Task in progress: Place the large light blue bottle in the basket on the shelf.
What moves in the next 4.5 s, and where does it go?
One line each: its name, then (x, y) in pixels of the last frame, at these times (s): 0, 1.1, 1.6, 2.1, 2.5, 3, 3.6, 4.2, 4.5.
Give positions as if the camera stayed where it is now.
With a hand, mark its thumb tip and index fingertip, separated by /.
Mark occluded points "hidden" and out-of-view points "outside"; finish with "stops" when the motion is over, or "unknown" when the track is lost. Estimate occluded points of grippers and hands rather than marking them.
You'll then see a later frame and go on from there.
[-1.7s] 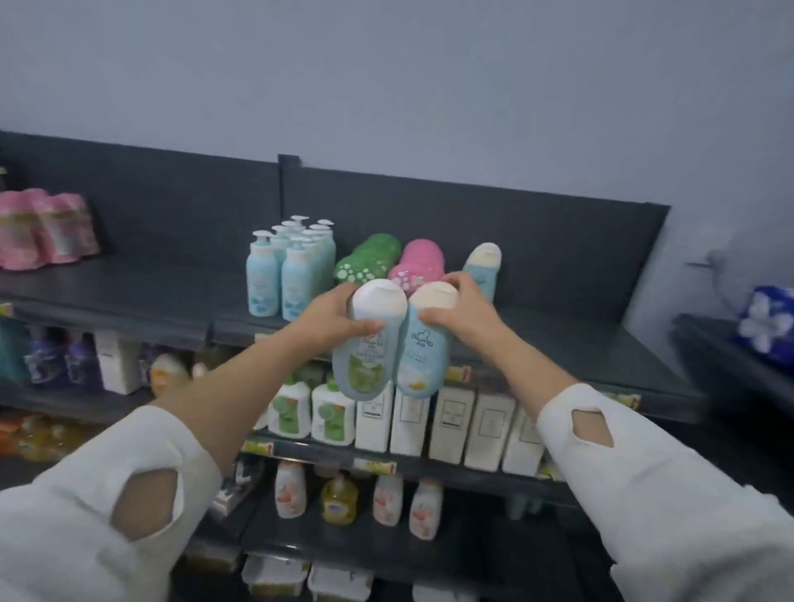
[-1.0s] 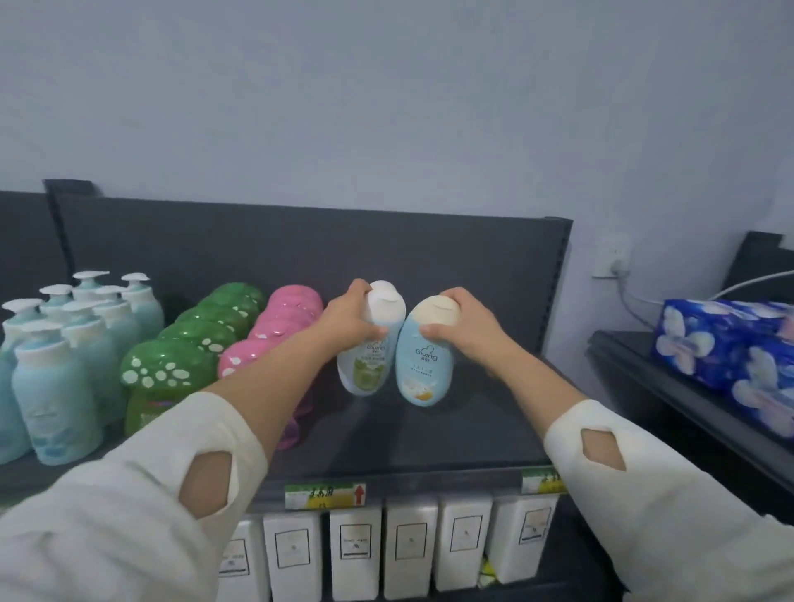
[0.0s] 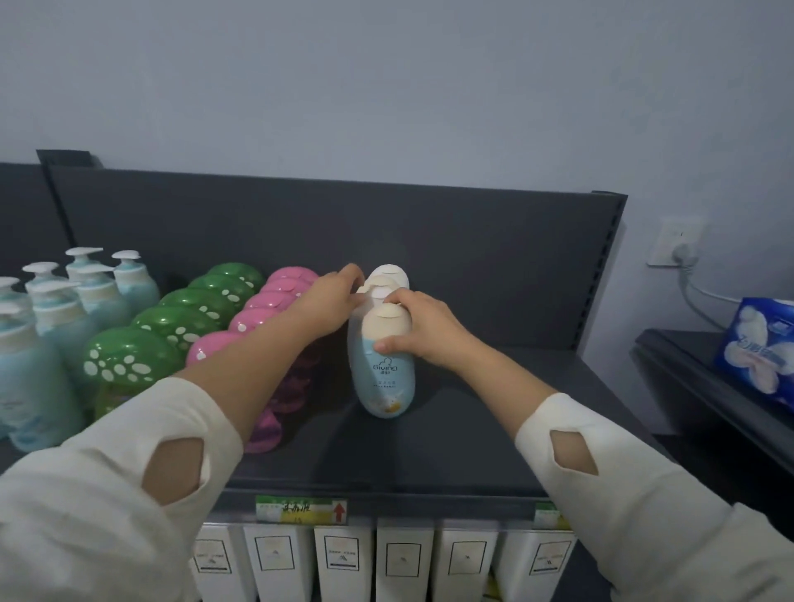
light blue bottle with white cap and green label: (360, 333) (374, 311) (374, 311) (374, 311) (374, 311) (374, 311) (363, 307) (336, 323) (319, 338)
large light blue bottle with white cap: (388, 273) (388, 273) (379, 277) (365, 277) (355, 268) stops
large light blue bottle with cream cap: (386, 284) (386, 284) (386, 284) (386, 284) (372, 287) (350, 286) (328, 278) stops
left hand: (362, 293)/(357, 286) (353, 261)/(356, 264) (344, 273)/(371, 275) (352, 279)/(361, 273) (363, 270)/(366, 265) (357, 292)/(356, 284) (362, 281)/(363, 280) (339, 297)/(353, 288) (346, 294)/(356, 281)
right hand: (373, 344)/(380, 304) (409, 264)/(408, 258) (383, 281)/(380, 276) (367, 275)/(372, 268) (376, 268)/(386, 274) (369, 284)/(372, 277) (376, 300)/(379, 292) (361, 303)/(365, 292) (368, 283)/(388, 290)

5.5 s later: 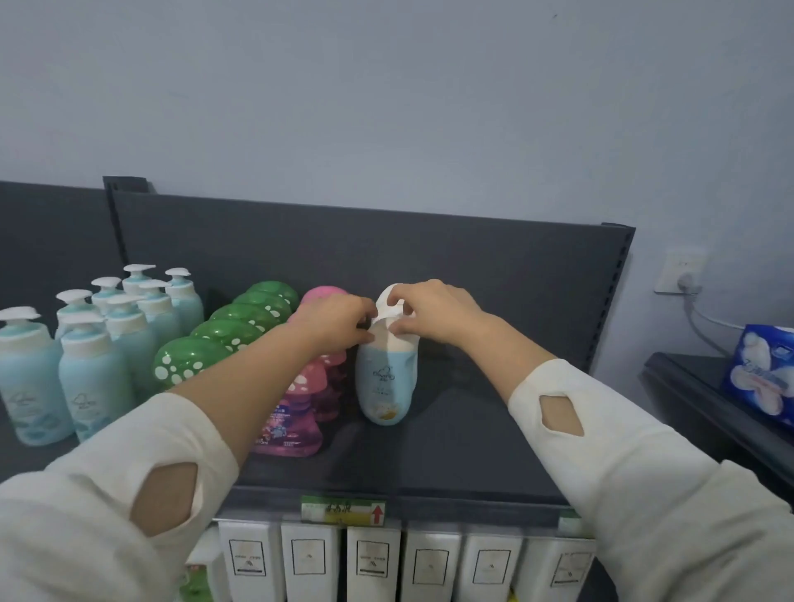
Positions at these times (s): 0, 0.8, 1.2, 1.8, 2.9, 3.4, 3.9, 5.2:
large light blue bottle with cream cap: (388, 371) hidden hidden hidden hidden hidden hidden (401, 334)
right hand: (390, 321)/(389, 301) outside unknown

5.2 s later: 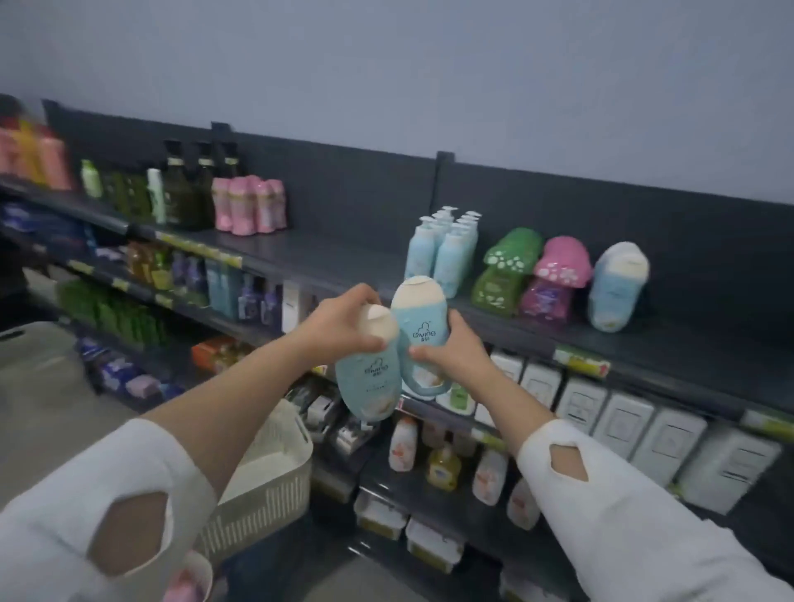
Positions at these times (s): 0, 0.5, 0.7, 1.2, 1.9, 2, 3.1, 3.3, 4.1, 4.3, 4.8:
large light blue bottle with cream cap: (370, 365) (624, 328) (634, 302) (619, 295) (645, 305) (645, 305) (673, 304) (673, 304) hidden hidden hidden
large light blue bottle with cream cap: (422, 335) (666, 322) (680, 308) (642, 308) (652, 301) (653, 301) hidden hidden hidden hidden hidden
left hand: (386, 343)/(379, 307) (633, 316)/(635, 284) (645, 296)/(647, 268) (629, 293)/(637, 272) (652, 297)/(661, 275) (653, 297)/(665, 275) (595, 266)/(592, 259) (522, 270)/(518, 266) (131, 440)/(120, 437) (52, 505)/(41, 502) outside
right hand: (405, 350)/(428, 319) (647, 327)/(680, 313) (662, 311)/(695, 294) (622, 311)/(643, 291) (645, 326)/(644, 308) (645, 324)/(643, 308) (630, 280)/(628, 267) (555, 286)/(552, 270) (185, 399)/(170, 392) (115, 461)/(97, 457) (98, 561)/(77, 562)

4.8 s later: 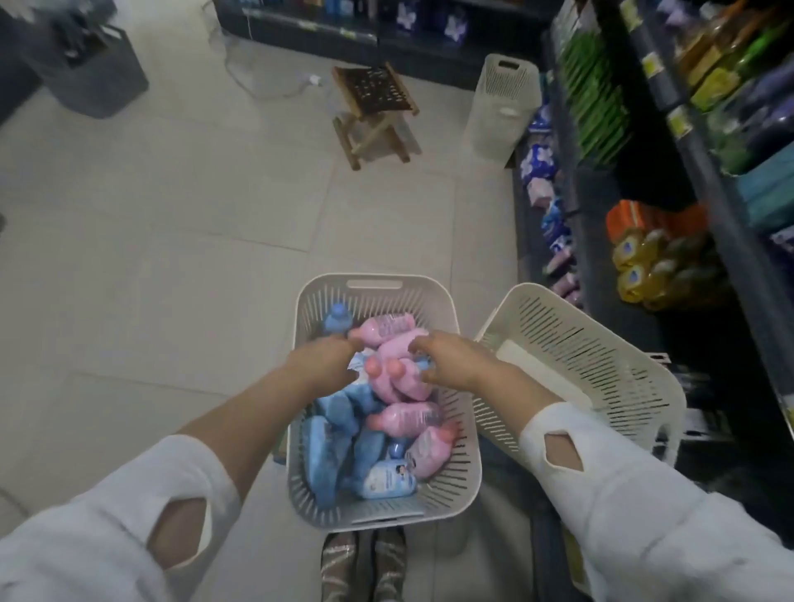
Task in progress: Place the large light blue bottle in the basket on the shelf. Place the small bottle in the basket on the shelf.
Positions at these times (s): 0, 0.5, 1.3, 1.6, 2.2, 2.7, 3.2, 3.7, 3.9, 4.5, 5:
small pink bottle: (381, 380) (385, 384) (381, 387) (368, 410) (350, 458) (356, 462) stops
small pink bottle: (409, 379) (410, 379) (407, 382) (399, 389) (373, 382) stops
small blue bottle with cartoon label: (360, 379) (360, 379) (360, 379) (360, 379) (360, 379) (360, 379) (347, 369) (341, 356) (358, 336) (384, 341) (421, 318)
small blue bottle with cartoon label: hidden hidden hidden hidden hidden (340, 410) (339, 408) (341, 407) (343, 399) (352, 368) (389, 337)
left hand: (357, 368)/(363, 340) (372, 371)/(369, 366) (375, 382)/(372, 371) (363, 395)/(353, 389) (351, 419)/(346, 407) (337, 393)/(342, 378) (330, 377)/(333, 362) (326, 377)/(328, 361) (339, 384)/(346, 363) (347, 396)/(360, 386) (372, 349)/(377, 317)
right hand: (418, 370)/(409, 345) (400, 363)/(399, 355) (400, 379)/(396, 372) (381, 378)/(381, 381) (369, 385)/(365, 386) (363, 364)/(362, 353) (339, 373)/(348, 368) (333, 374)/(353, 349) (346, 350)/(372, 333) (368, 339)/(386, 332) (419, 324)/(427, 311)

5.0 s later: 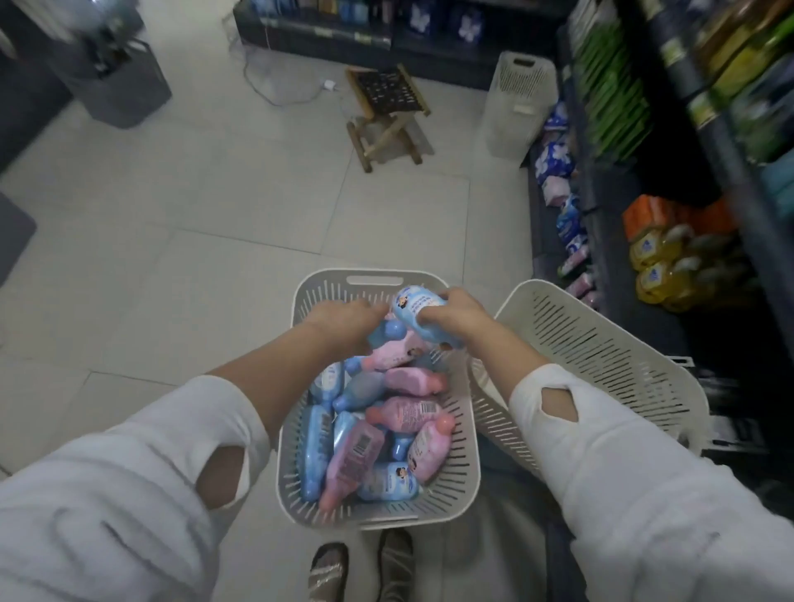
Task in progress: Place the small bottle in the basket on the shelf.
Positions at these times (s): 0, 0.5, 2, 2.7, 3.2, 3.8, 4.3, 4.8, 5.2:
small blue bottle with cartoon label: (422, 313) (608, 411) hidden hidden hidden hidden hidden hidden hidden
small blue bottle with cartoon label: (386, 330) (496, 313) hidden hidden hidden hidden hidden hidden hidden
left hand: (367, 343)/(374, 310) (508, 332)/(507, 278) unknown
right hand: (417, 317)/(427, 304) (565, 357)/(609, 328) unknown

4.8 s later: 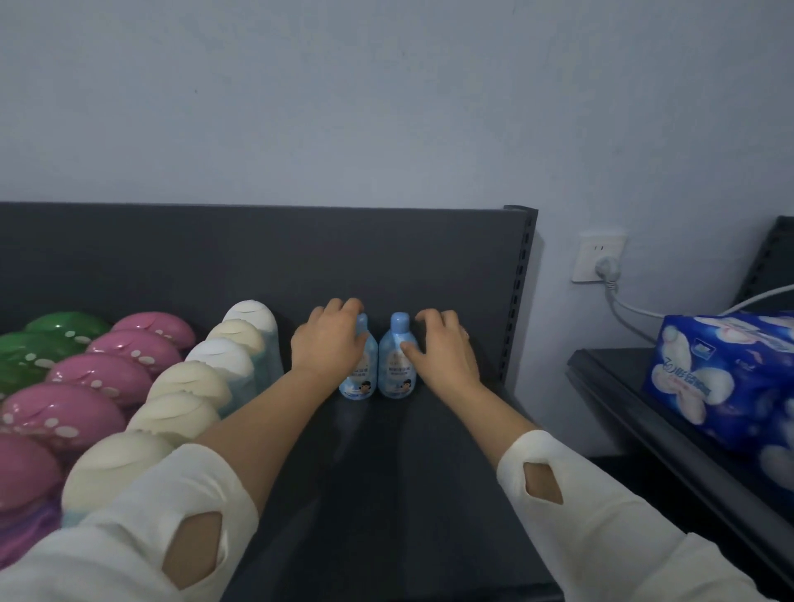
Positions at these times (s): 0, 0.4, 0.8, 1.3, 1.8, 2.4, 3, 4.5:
left hand: (359, 324)/(356, 305) (365, 335)/(369, 319) (158, 371)/(161, 347) unknown
right hand: (404, 338)/(418, 313) (391, 344)/(401, 323) (211, 350)/(224, 321) unknown

